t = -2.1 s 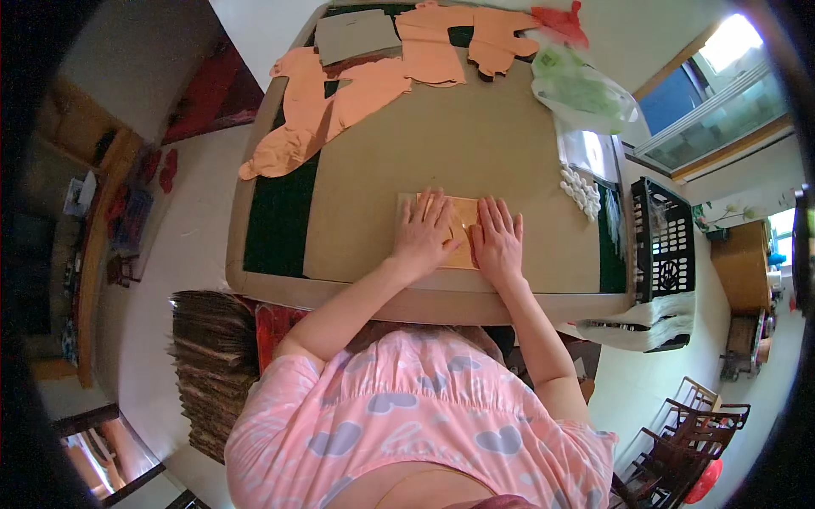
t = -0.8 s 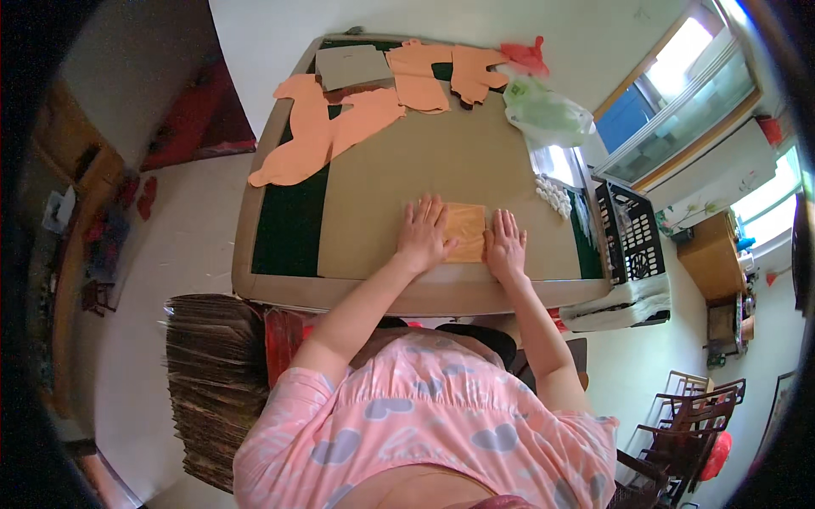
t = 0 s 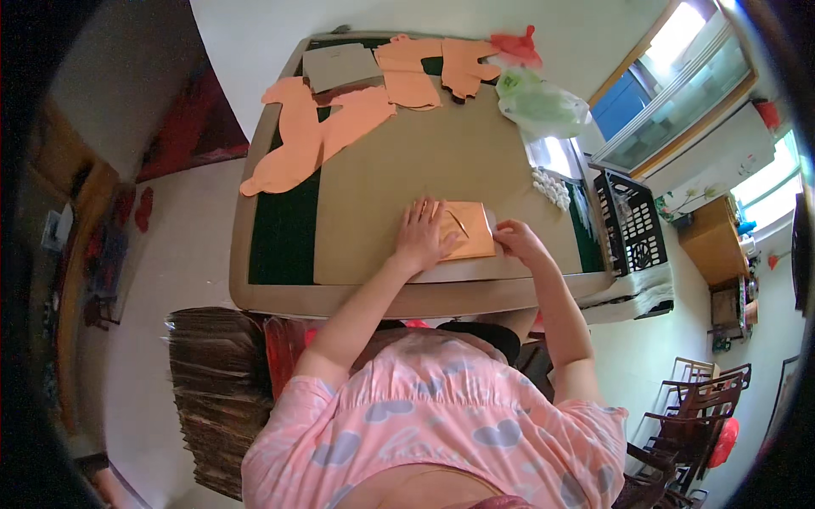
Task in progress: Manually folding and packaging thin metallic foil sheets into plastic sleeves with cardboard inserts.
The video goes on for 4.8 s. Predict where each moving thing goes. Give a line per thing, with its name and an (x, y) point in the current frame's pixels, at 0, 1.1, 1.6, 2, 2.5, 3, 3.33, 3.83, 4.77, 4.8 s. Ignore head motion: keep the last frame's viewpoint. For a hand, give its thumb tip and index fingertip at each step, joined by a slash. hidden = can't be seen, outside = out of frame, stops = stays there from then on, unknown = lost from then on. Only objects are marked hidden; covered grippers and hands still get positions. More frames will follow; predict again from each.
left hand: (456, 235)/(440, 201) (449, 244)/(443, 209) (447, 239)/(438, 204) (402, 222)/(398, 201) (418, 204)/(410, 191) (418, 214)/(402, 195) (415, 211)/(401, 200) (419, 200)/(415, 208) (413, 208)/(406, 197) (416, 209)/(409, 197)
right hand: (493, 234)/(494, 231) (495, 199)/(497, 189) (482, 221)/(482, 200) (463, 222)/(462, 200) stops

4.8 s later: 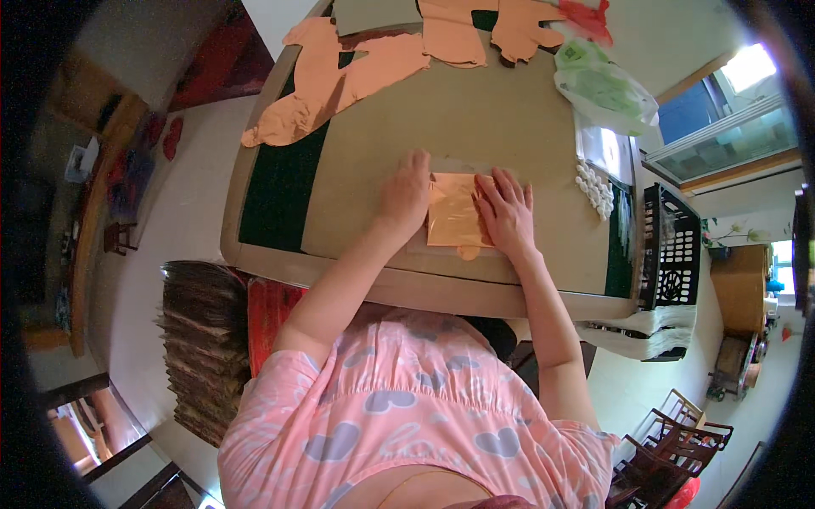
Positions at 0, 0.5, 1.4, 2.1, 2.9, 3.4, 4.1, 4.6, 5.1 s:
left hand: (431, 181)/(426, 166) (463, 220)/(450, 177) (435, 176)/(425, 173) (420, 178)/(417, 160) (455, 225)/(434, 177) (431, 218)/(427, 177) (461, 232)/(466, 195) (458, 223)/(468, 193) (453, 218)/(459, 190)
right hand: (480, 201)/(484, 177) (475, 199)/(476, 175) (463, 198)/(461, 171) (461, 199)/(456, 175) (478, 206)/(486, 177) (486, 204)/(494, 178) (501, 261)/(497, 240) (510, 274)/(488, 251) (504, 271)/(476, 255)

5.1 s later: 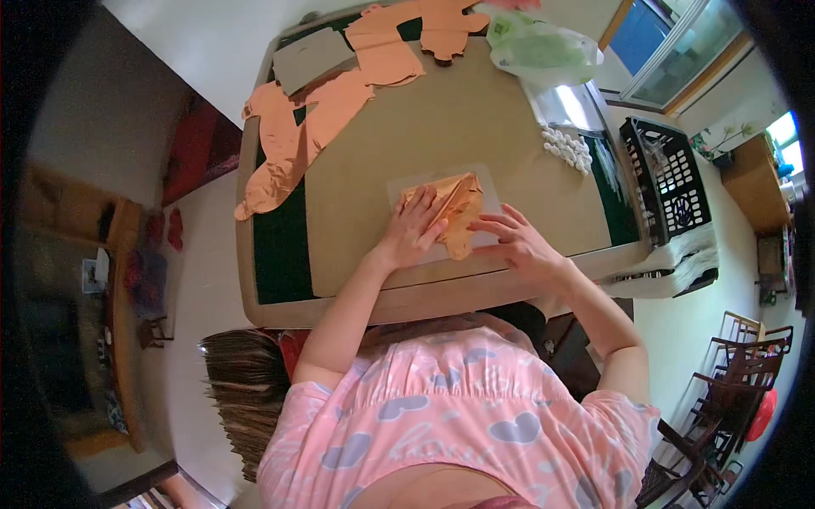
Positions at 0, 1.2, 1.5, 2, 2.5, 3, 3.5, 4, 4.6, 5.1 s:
left hand: (442, 224)/(440, 196) (433, 214)/(433, 186) (435, 215)/(433, 188) (438, 218)/(437, 194) (437, 221)/(435, 195) (441, 222)/(439, 195) (439, 220)/(438, 193) (450, 233)/(453, 201) (454, 240)/(456, 204) (455, 243)/(448, 195)
right hand: (504, 257)/(472, 250) (458, 239)/(448, 222) (448, 233)/(444, 209) (542, 183)/(544, 177) (507, 166)/(508, 163) (495, 229)/(486, 219) (476, 268)/(457, 240) (463, 244)/(455, 221) (511, 229)/(496, 215) (466, 211)/(463, 184)

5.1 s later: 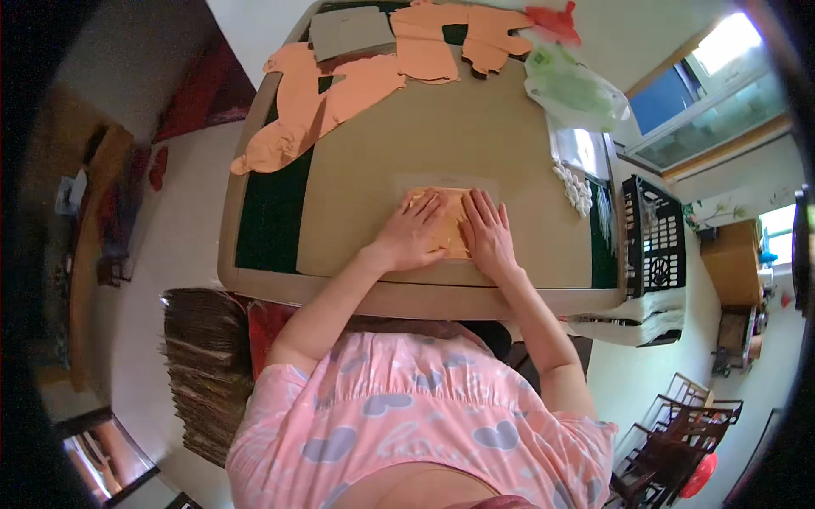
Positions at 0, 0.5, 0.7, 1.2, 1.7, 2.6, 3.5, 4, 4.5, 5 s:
folded rose-gold foil sheet: (451, 224) (442, 219) (442, 220) (457, 220) (455, 221) (450, 221) (476, 229) (507, 240) (480, 232) (450, 238)
gray cardboard insert: (448, 220) (448, 220) (448, 220) (448, 220) (448, 220) (448, 220) (474, 225) (506, 236) (478, 230) (447, 240)
clear printed plastic sleeve: hidden hidden hidden hidden hidden (443, 129) (439, 121) (404, 162) (402, 159) (427, 164)
left hand: (446, 251)/(451, 203) (405, 207)/(407, 184) (412, 209)/(415, 191) (457, 235)/(452, 194) (461, 250)/(454, 199) (462, 250)/(456, 201) (425, 164)/(426, 138) (422, 198)/(416, 184) (418, 184)/(419, 171) (440, 183)/(438, 177)
right hand: (464, 223)/(467, 196) (453, 217)/(455, 189) (453, 218)/(456, 190) (464, 228)/(469, 197) (561, 148)/(566, 148) (470, 165)/(471, 159) (509, 227)/(525, 213) (537, 243)/(547, 230) (510, 229)/(524, 211) (476, 232)/(500, 198)

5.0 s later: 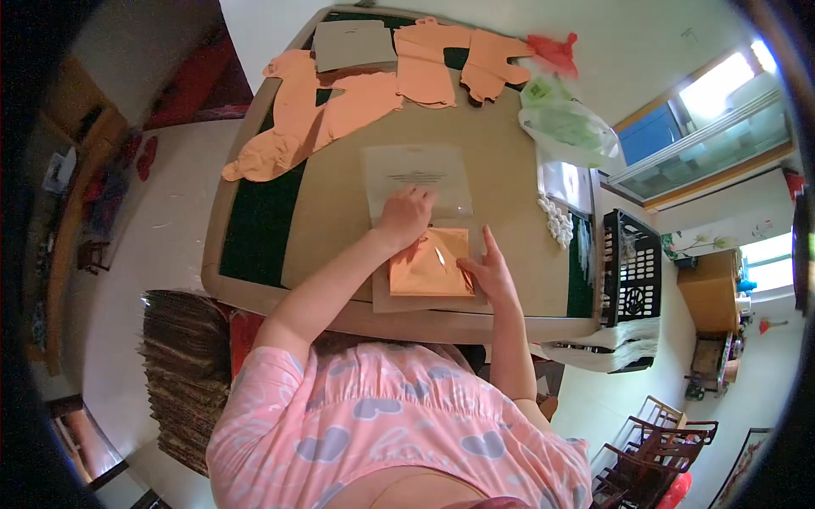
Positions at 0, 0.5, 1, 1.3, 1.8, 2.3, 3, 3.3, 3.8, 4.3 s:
folded rose-gold foil sheet: (433, 262) (432, 257) (433, 258) (438, 242) (438, 240) (444, 213) (438, 209) (435, 205) (433, 197) (440, 214)
gray cardboard insert: (430, 265) (430, 257) (430, 255) (435, 241) (436, 238) (438, 209) (433, 205) (430, 203) (429, 196) (433, 215)
clear printed plastic sleeve: (416, 188) (430, 196) (432, 199) (445, 192) (444, 190) (445, 179) (439, 181) (431, 188) (428, 200) (435, 217)
left hand: (427, 208)/(426, 201) (431, 235)/(433, 225) (428, 233)/(434, 220) (396, 232)/(405, 221) (394, 219)/(412, 205) (417, 197)/(430, 189) (438, 207)/(440, 193) (435, 217)/(441, 213) (432, 248)/(440, 245) (423, 288)/(428, 274)
right hand: (459, 258)/(485, 226) (466, 255)/(495, 220) (448, 297)/(434, 265) (443, 284)/(432, 254) (445, 280)/(433, 248) (457, 253)/(443, 223) (448, 249)/(435, 216) (447, 246)/(442, 230) (437, 240)/(439, 233) (548, 253)/(550, 252)

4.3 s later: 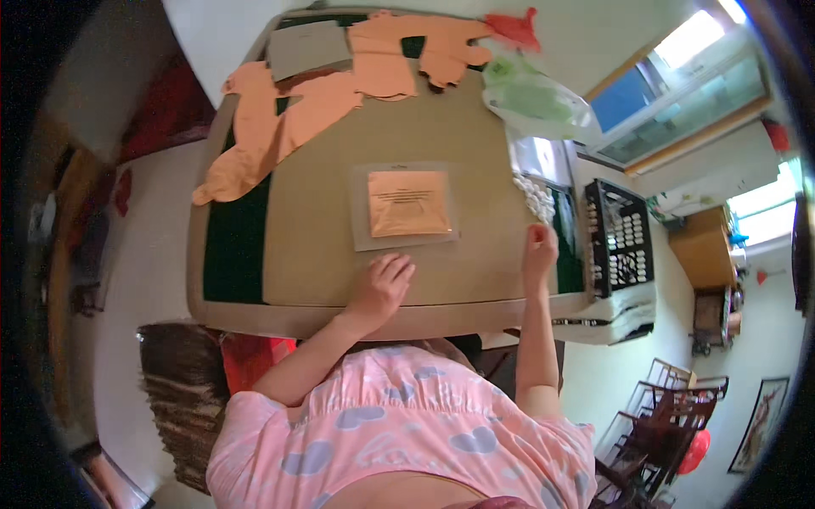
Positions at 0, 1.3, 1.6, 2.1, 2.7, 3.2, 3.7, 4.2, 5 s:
thin clear plastic straw: hidden hidden hidden (458, 224) (455, 217) (454, 218) (453, 209) stops
left hand: (406, 284)/(410, 269) (399, 264)/(412, 244) (398, 263)/(411, 243) (401, 261)/(410, 244) (400, 260)/(410, 241) (399, 257)/(408, 242) (399, 255)/(407, 241) (403, 254)/(409, 237) (439, 248)/(433, 247)
right hand: (532, 232)/(533, 231) (549, 239)/(548, 239) (501, 259)/(499, 260) (466, 242)/(470, 242) (468, 260)/(458, 242) (469, 253)/(471, 243) (456, 237)/(467, 234) (462, 238)/(467, 237) (458, 240)/(457, 243)

